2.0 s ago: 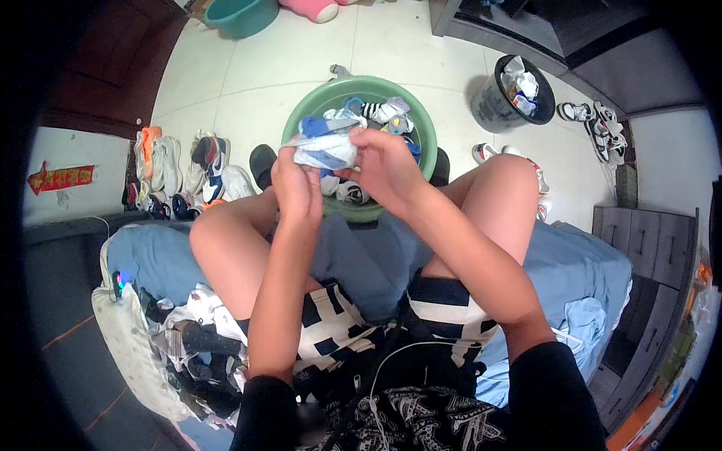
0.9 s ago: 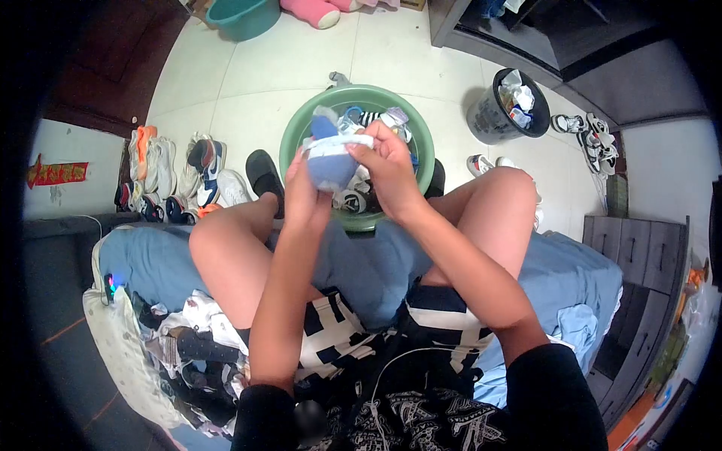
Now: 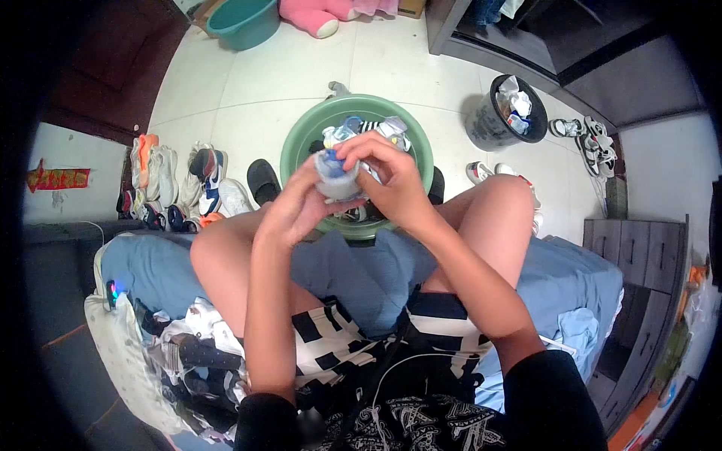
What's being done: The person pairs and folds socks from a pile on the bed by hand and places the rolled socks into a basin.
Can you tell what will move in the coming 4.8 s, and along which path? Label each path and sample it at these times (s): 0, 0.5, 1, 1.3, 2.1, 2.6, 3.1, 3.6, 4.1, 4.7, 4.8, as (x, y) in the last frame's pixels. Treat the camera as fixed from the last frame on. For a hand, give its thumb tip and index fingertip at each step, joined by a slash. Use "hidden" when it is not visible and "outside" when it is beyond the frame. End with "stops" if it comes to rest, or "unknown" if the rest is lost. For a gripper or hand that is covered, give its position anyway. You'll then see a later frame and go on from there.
blue and white sock pair: (336, 177) (336, 163) (329, 157) (335, 168) (363, 143) (362, 149) (348, 172) hidden hidden (260, 292) (260, 292)
left hand: (322, 169)/(339, 154) (346, 179)/(340, 141) (332, 172)/(316, 145) (343, 170)/(335, 156) (292, 150)/(294, 147) (282, 170)/(281, 167) (315, 190)/(303, 184) (293, 195)/(288, 198) (274, 291)/(275, 287) (257, 405)/(254, 398) (249, 432)/(246, 429)
right hand: (355, 173)/(349, 165) (360, 164)/(355, 145) (368, 158)/(367, 147) (370, 148)/(369, 134) (375, 143)/(383, 122) (372, 146)/(379, 135) (359, 171)/(362, 165) (377, 148)/(377, 141) (403, 178)/(398, 160) (454, 225)/(466, 216) (458, 226)/(469, 219)

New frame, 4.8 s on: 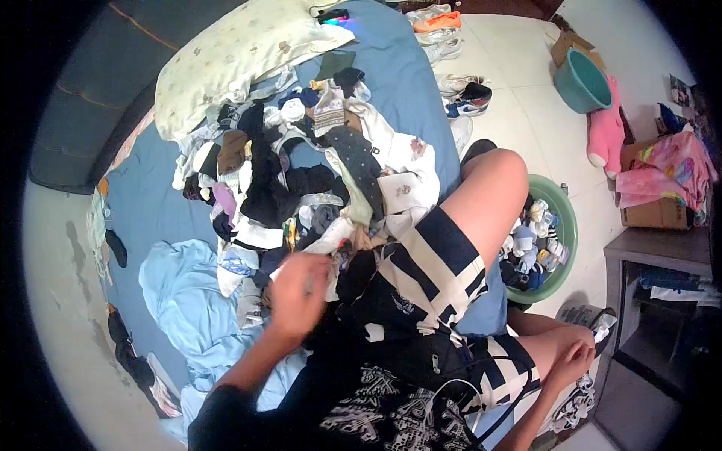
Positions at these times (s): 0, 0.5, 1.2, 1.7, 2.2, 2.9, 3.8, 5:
white sock with black stripes: (258, 235) (268, 229) (348, 275) stops
black and white checkered sock: hidden hidden hidden (283, 195) (359, 202) stops
plain white long sock: hidden hidden hidden hidden (301, 227) (362, 257) (341, 246) (341, 246)
cream striped sock: hidden hidden hidden hidden hidden (256, 202) (329, 254) (395, 254)
brown sock: (231, 151) (231, 151) (231, 151) (231, 151) (231, 151) (231, 151) (231, 151) (279, 166)
left hand: (324, 272)/(326, 266) (298, 269)/(297, 256) (288, 247)/(273, 229) (308, 216)/(301, 209) (363, 266)/(363, 248) (390, 303)/(400, 280) (316, 290)/(310, 264) (264, 194)/(259, 186)

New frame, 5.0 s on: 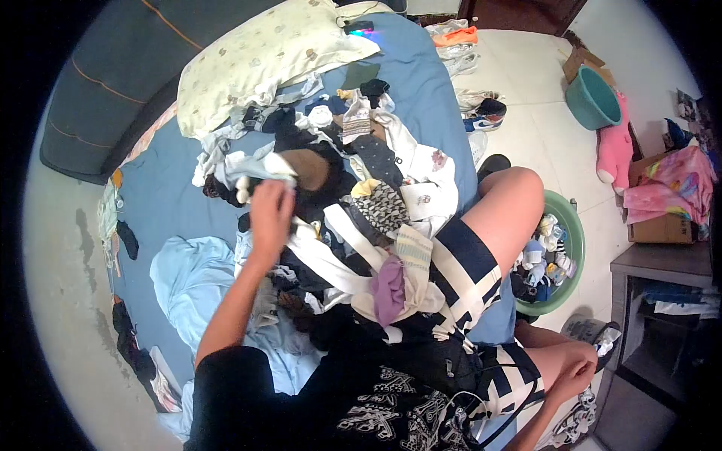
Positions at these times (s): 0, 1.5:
light blue sock with flower: (259, 171) (367, 210)
brown sock: (305, 169) (352, 180)
left hand: (291, 195)/(287, 187) (246, 174)/(233, 161)

